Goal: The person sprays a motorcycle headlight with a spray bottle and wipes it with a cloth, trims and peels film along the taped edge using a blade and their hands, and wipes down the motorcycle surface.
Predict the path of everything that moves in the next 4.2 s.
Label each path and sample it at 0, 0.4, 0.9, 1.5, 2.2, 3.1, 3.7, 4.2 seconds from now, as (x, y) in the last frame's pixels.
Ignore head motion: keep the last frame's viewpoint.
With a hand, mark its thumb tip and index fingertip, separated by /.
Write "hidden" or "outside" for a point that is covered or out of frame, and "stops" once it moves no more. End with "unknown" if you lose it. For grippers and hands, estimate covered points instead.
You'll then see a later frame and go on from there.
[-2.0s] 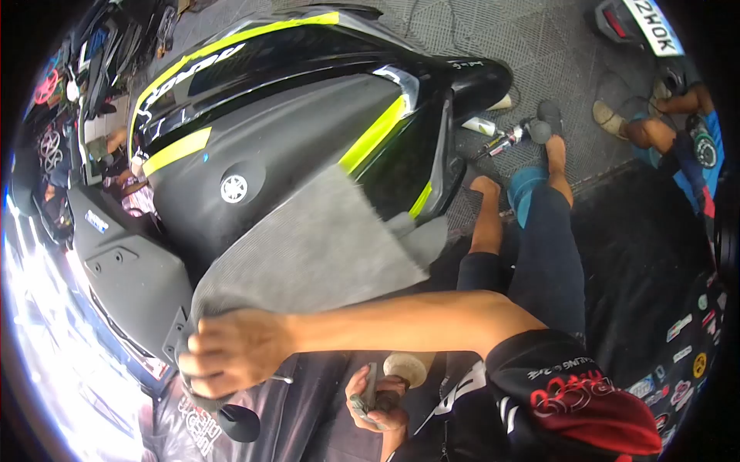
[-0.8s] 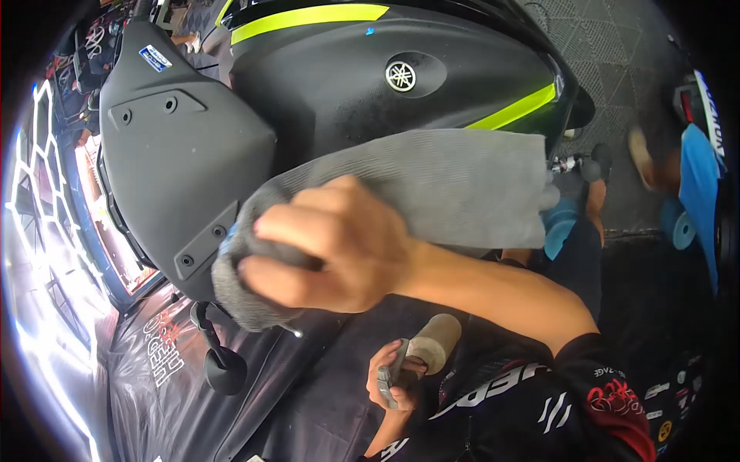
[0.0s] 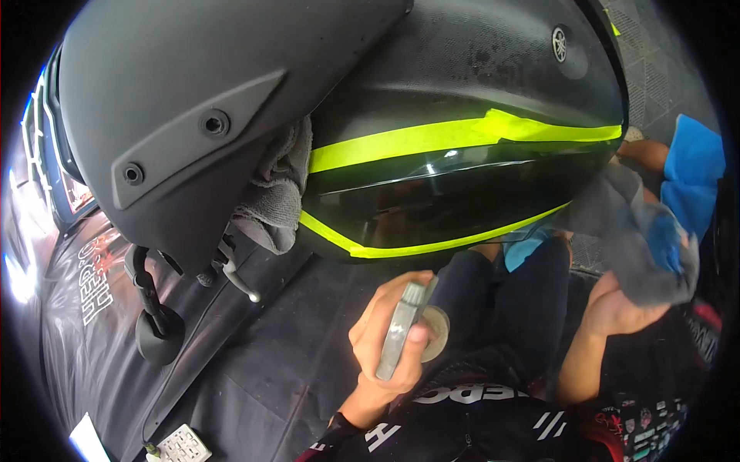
grey microfiber cloth with blue clay piece: (636, 237) (517, 220) (451, 224) (451, 225) (490, 209) (464, 247) (585, 236) (554, 213)
translucent spray bottle with grey trigger: (416, 329) (409, 308) (379, 320) (387, 317) (371, 321) (423, 338) (521, 360) (455, 327)
left hand: (420, 322)/(413, 282) (430, 292)/(416, 263) (380, 324)/(370, 292) (391, 315)/(384, 294) (379, 320)/(368, 292) (421, 346)/(412, 323) (528, 370)/(520, 346) (469, 310)/(451, 284)
right hand: (653, 277)/(674, 239) (508, 239)/(506, 218) (441, 254)/(416, 249) (443, 257)/(423, 245) (433, 310)/(423, 284) (498, 280)/(465, 284) (587, 240)/(592, 222) (560, 232)/(560, 206)

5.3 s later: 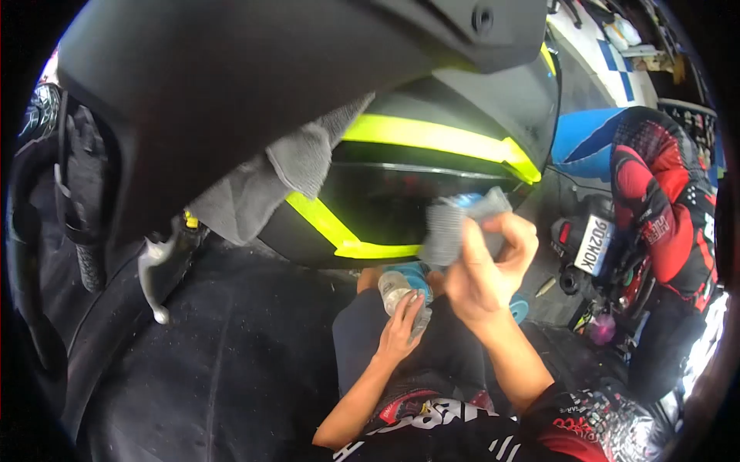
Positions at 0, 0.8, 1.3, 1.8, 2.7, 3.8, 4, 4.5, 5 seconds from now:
grey microfiber cloth with blue clay piece: (454, 225) (436, 204) (466, 231) (481, 235) (300, 290) (408, 219) (473, 237) (514, 204) (572, 211)
translucent spray bottle with grey trigger: (401, 298) (408, 297) (403, 303) (401, 300) (404, 309) (417, 301) (424, 305) (413, 324) (419, 323)
left hand: (423, 324)/(420, 297) (432, 319)/(430, 298) (425, 317)/(421, 295) (423, 314)/(420, 295) (421, 319)/(415, 295) (433, 314)/(426, 293) (439, 317)/(437, 293) (420, 328)/(423, 314) (425, 327)/(430, 306)
right hand: (470, 243)/(460, 218) (435, 238)/(446, 204) (476, 252)/(471, 220) (485, 242)/(496, 219) (324, 295)/(278, 316) (426, 288)/(407, 284) (482, 257)/(482, 252) (438, 284)/(445, 275) (563, 174)/(583, 169)

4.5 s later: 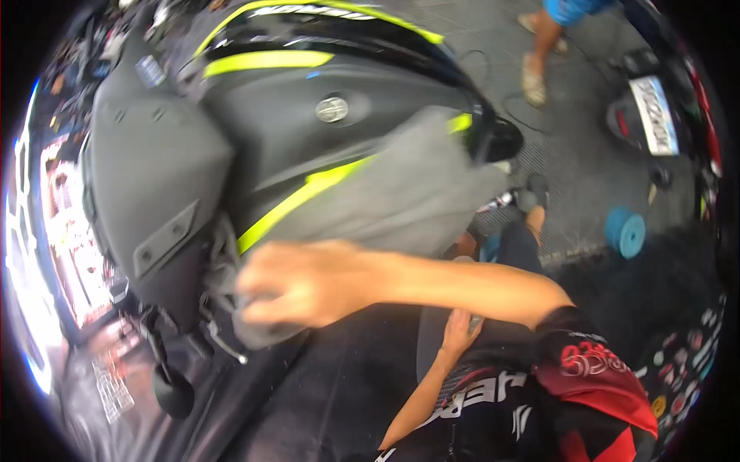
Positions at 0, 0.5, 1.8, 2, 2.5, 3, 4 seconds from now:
grey microfiber cloth with blue clay piece: (387, 202) (498, 139) (524, 103) (533, 152) (528, 198) (576, 178) (569, 178)
translucent spray bottle with grey trigger: (472, 314) (467, 313) (471, 282) (464, 284) (447, 276) (478, 274) (514, 235)
left hand: (482, 315)/(478, 300) (479, 315)/(472, 293) (479, 306)/(472, 283) (471, 305)/(463, 280) (463, 261)/(437, 236) (476, 241)/(444, 226) (481, 182)/(475, 189)
right hand: (282, 317)/(262, 315) (422, 126)/(430, 101) (530, 100)/(540, 82) (548, 160)/(560, 137) (571, 209)/(565, 181) (607, 172)/(594, 150) (595, 175)/(581, 156)

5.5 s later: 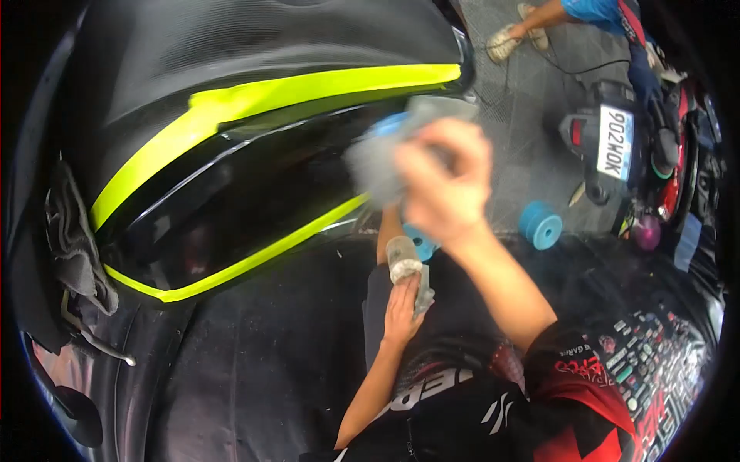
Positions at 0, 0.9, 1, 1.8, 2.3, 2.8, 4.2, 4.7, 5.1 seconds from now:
grey microfiber cloth with blue clay piece: (387, 150) (200, 251) (240, 246) (295, 222) (402, 172) (310, 224) (388, 173) (387, 162) (259, 139)
translucent spray bottle with grey trigger: (408, 268) (383, 268) (381, 270) (385, 271) (394, 267) (402, 249) (412, 262) (415, 276) (417, 300)
left hand: (429, 300)/(417, 274) (411, 295)/(398, 274) (413, 295)/(398, 274) (414, 286)/(400, 272) (418, 288)/(407, 274) (424, 292)/(417, 273) (424, 294)/(417, 278) (429, 286)/(415, 269) (423, 290)/(417, 281)
right hand: (396, 173)/(386, 151) (234, 259)/(178, 266) (265, 235)/(216, 248) (336, 217)/(264, 205) (428, 162)/(408, 131) (173, 307)/(152, 291) (217, 286)/(223, 274) (372, 200)/(359, 211) (137, 370)/(136, 353)

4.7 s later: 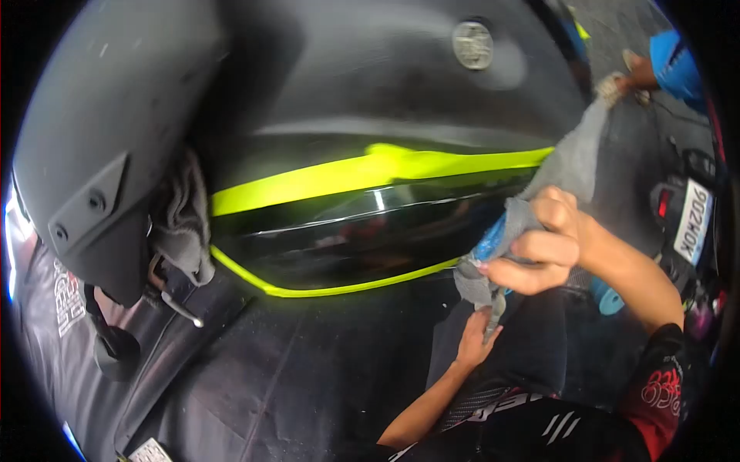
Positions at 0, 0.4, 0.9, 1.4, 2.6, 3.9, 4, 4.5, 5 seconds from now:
grey microfiber cloth with blue clay piece: (515, 225) (399, 167) (481, 159) (599, 212) (578, 304) (381, 378) (305, 404) (247, 412) (245, 414)
translucent spray bottle with grey trigger: (490, 314) (484, 337) (483, 343) (509, 311) (539, 302) hidden hidden (488, 301) (481, 297)
left hand: (499, 327)/(492, 308) (493, 329)/(490, 320) (493, 333)/(493, 323) (517, 330)/(510, 312) (555, 319)/(543, 309) (527, 308)/(516, 294) (516, 317)/(506, 304) (502, 304)/(500, 282) (490, 301)/(485, 284)
right hand: (491, 252)/(485, 266) (222, 346)/(226, 330) (394, 397)/(359, 415) (615, 246)/(614, 263) (597, 320)/(586, 337) (413, 412)/(381, 423) (325, 417)/(296, 428) (257, 427)/(248, 425) (211, 403)/(260, 424)

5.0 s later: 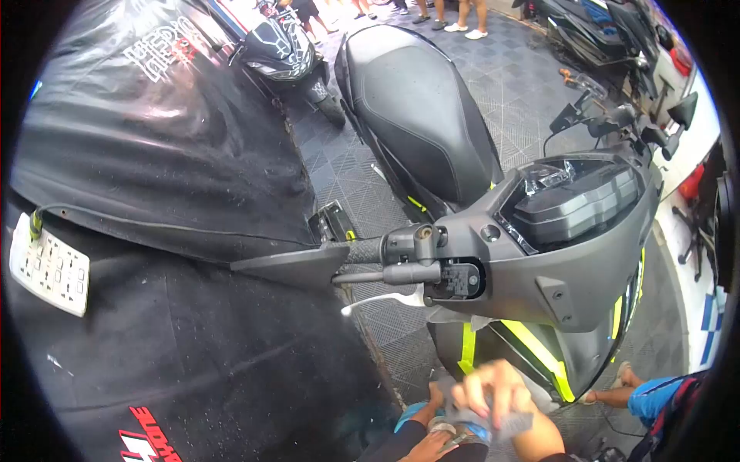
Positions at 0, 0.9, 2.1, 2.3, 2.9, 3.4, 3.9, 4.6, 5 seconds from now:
grey microfiber cloth with blue clay piece: (480, 418) (541, 443) outside outside (560, 460) (564, 457) (569, 451) (548, 460) outside
translucent spray bottle with grey trigger: (446, 434) (449, 431) (485, 432) (511, 442) hidden hidden hidden hidden (533, 449)
left hand: (452, 440)/(453, 430) (448, 449)/(447, 439) outside/(491, 435) (501, 397)/(506, 417) (520, 373)/(539, 381) (516, 383)/(531, 389) (509, 383)/(526, 391) (498, 394)/(515, 403) (502, 401)/(512, 402)
right hand: (519, 404)/(498, 423) (561, 442)/(549, 447) outside (538, 461)/(524, 452) (578, 445)/(555, 440) (573, 448)/(554, 439) (575, 445)/(559, 437) (559, 455)/(548, 445) (556, 456)/(539, 446)

